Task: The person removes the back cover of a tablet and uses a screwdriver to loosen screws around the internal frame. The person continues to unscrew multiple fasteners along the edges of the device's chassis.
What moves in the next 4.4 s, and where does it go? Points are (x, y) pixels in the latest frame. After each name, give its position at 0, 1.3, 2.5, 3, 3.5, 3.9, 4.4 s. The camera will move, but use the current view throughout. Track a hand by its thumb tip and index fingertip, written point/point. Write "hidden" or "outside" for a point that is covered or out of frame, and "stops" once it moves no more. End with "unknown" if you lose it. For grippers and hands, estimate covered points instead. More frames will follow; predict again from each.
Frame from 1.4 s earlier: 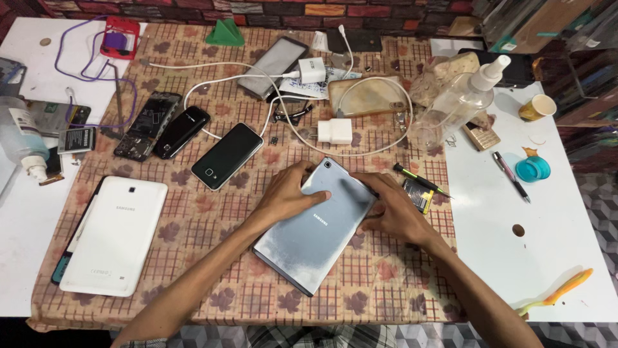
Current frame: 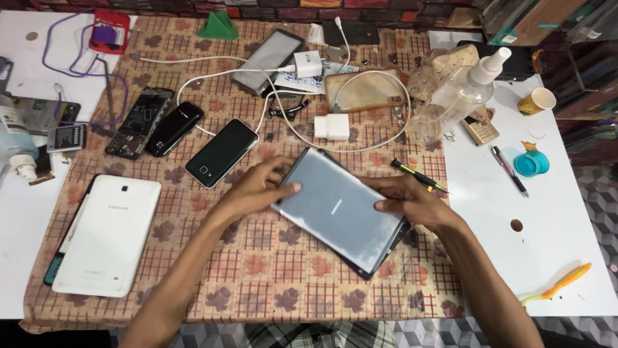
gray tablet back cover: (338, 212) (332, 220) (282, 142) (287, 212) (305, 230) (304, 220) (317, 191)
tablet body with yellow-edged battery: (342, 217) (357, 237) (369, 202) (365, 197) (362, 204) (370, 214) (376, 258)
left hand: (297, 190)/(292, 166) (298, 271)/(333, 187) (248, 163)/(267, 166) (289, 199)/(292, 159) (306, 227)/(313, 174) (294, 242)/(303, 178) (305, 230)/(311, 185)
right hand: (377, 210)/(358, 179) (375, 216)/(363, 195) (391, 197)/(386, 179) (391, 193)/(386, 173) (386, 199)/(378, 179) (390, 206)/(380, 184) (384, 240)/(364, 219)

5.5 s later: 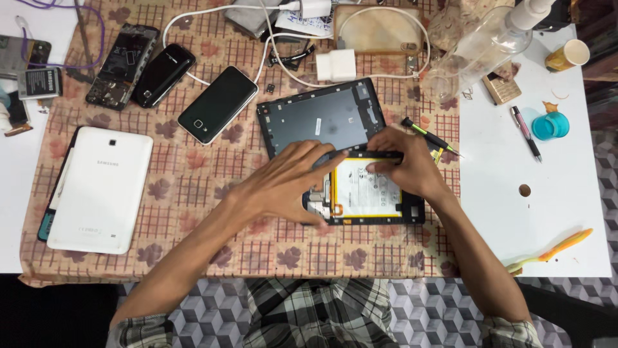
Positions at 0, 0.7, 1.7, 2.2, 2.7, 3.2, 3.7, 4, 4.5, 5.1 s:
tablet body with yellow-edged battery: (364, 189) (361, 192) (351, 188) (349, 181) stops
black and green screwdriver: (430, 136) (430, 136) (430, 136) (434, 132) (436, 105) (351, 140) (318, 156) (315, 159) (303, 167) (306, 169)
left hand: (319, 232)/(341, 152) (316, 240)/(350, 164) (306, 234)/(333, 143) (289, 227)/(321, 141) (282, 231)/(312, 140) stops
right hand: (369, 170)/(371, 149) (364, 213)/(350, 163) (382, 225)/(342, 161) (429, 135)/(425, 115) (446, 124)/(436, 92) (368, 137)/(378, 110) (341, 156)/(347, 137) (337, 160)/(342, 141) (314, 188)/(325, 160) (325, 176)/(319, 160)

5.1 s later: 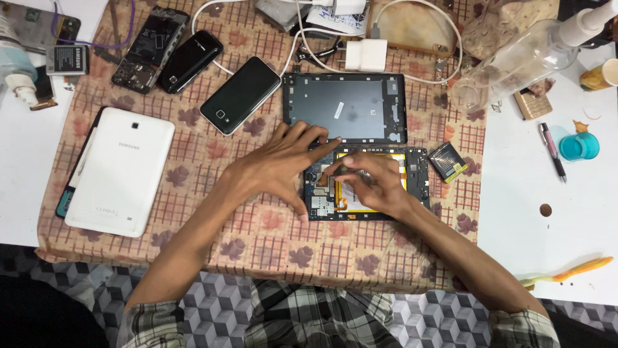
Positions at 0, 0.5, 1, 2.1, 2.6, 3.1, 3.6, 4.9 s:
black and green screwdriver: (340, 169) (341, 163) (340, 165) (344, 163) (346, 161) (346, 159) (354, 154) (406, 125)
left hand: (296, 227)/(334, 141) (296, 227)/(333, 140) (294, 226)/(333, 142) (293, 227)/(332, 141) (294, 226)/(333, 140) (293, 227)/(332, 140) (296, 228)/(332, 142) (339, 171)/(340, 170)
right hand: (344, 175)/(342, 159) (333, 173)/(342, 145) (335, 174)/(339, 148) (335, 176)/(352, 145) (338, 185)/(360, 151) (338, 171)/(354, 138) (344, 168)/(368, 138) (381, 137)/(434, 107)

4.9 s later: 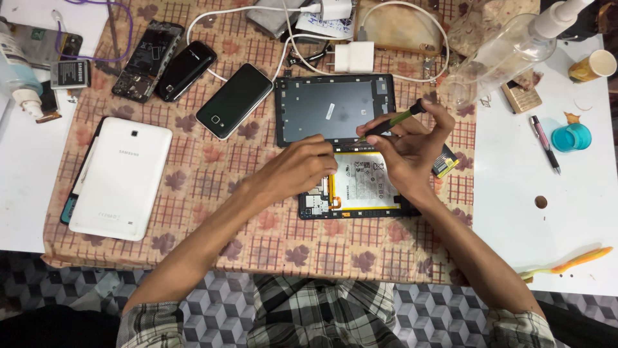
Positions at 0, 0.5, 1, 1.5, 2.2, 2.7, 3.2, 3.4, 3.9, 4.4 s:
black and green screwdriver: (391, 122) (395, 119) (363, 135) (345, 142) (342, 144) (340, 146) (324, 150) (325, 148) (326, 154) (329, 148)
left hand: (332, 171)/(333, 170) (309, 129)/(314, 127) (316, 168)/(316, 145) (308, 191)/(319, 142) (302, 194)/(312, 144) (301, 194)/(313, 144) (302, 193)/(314, 149) (301, 193)/(313, 149) (300, 194)/(317, 148) (300, 193)/(311, 153)
right hand: (370, 135)/(417, 103) (373, 132)/(423, 101) (350, 147)/(382, 112) (336, 154)/(359, 124) (334, 156)/(354, 125) (330, 159)/(349, 130) (316, 165)/(323, 133) (316, 160)/(325, 131) (323, 165)/(323, 141) (323, 162)/(325, 133)

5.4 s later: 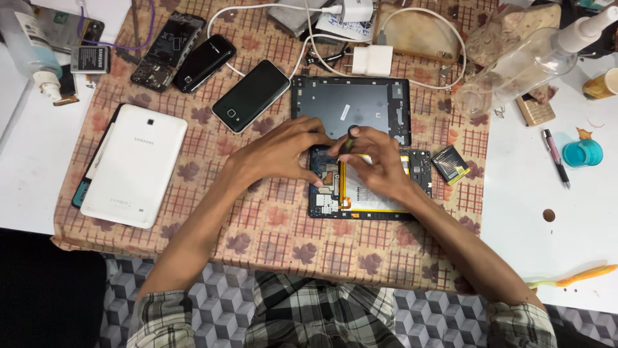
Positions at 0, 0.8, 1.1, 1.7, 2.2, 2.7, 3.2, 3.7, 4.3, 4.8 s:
black and green screwdriver: (348, 144) (351, 140) (350, 141) (352, 142) (353, 140) (364, 131) (368, 129) (387, 117) stops
left hand: (315, 190)/(331, 147) (314, 188)/(327, 146) (314, 189)/(329, 144) (316, 189)/(328, 147) (319, 188)/(329, 146) (333, 176)/(335, 155) (340, 160)/(337, 154) (331, 147)/(331, 143) (325, 139)/(327, 134) (332, 163)/(337, 158)
right hand: (338, 155)/(348, 127) (340, 159)/(356, 128) (344, 153)/(355, 124) (340, 155)/(351, 123) (340, 157)/(358, 126) (350, 144)/(380, 111) (358, 140)/(390, 106) (373, 127)/(418, 90) (367, 132)/(406, 93) (366, 130)/(407, 92)

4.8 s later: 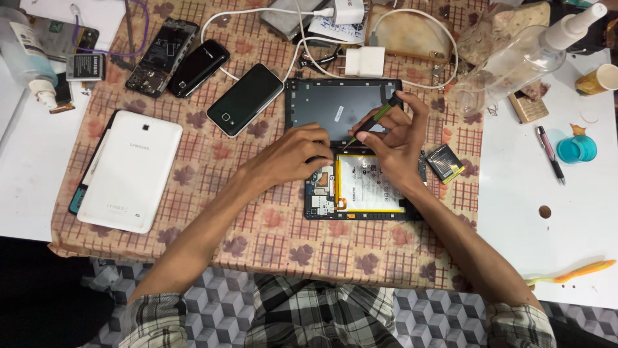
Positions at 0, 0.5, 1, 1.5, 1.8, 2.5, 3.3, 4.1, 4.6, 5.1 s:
black and green screwdriver: (375, 119) (374, 119) (375, 118) (376, 117) (376, 118) (334, 121) (324, 131) (315, 136) stops
left hand: (327, 165)/(331, 159) (331, 163)/(332, 156) (313, 142)/(328, 143) (324, 125)/(328, 121) (322, 127)/(331, 125) (303, 175)/(313, 147) (303, 174)/(308, 147) (302, 173)/(305, 145) (300, 173)/(302, 148) (299, 174)/(301, 150)
right hand: (359, 131)/(397, 92) (359, 132)/(396, 92) (360, 130)/(398, 92) (362, 130)/(401, 89) (361, 130)/(401, 90) (327, 137)/(349, 98) (318, 142)/(333, 111) (314, 148)/(321, 118) (313, 142)/(318, 114) (311, 142)/(317, 111)

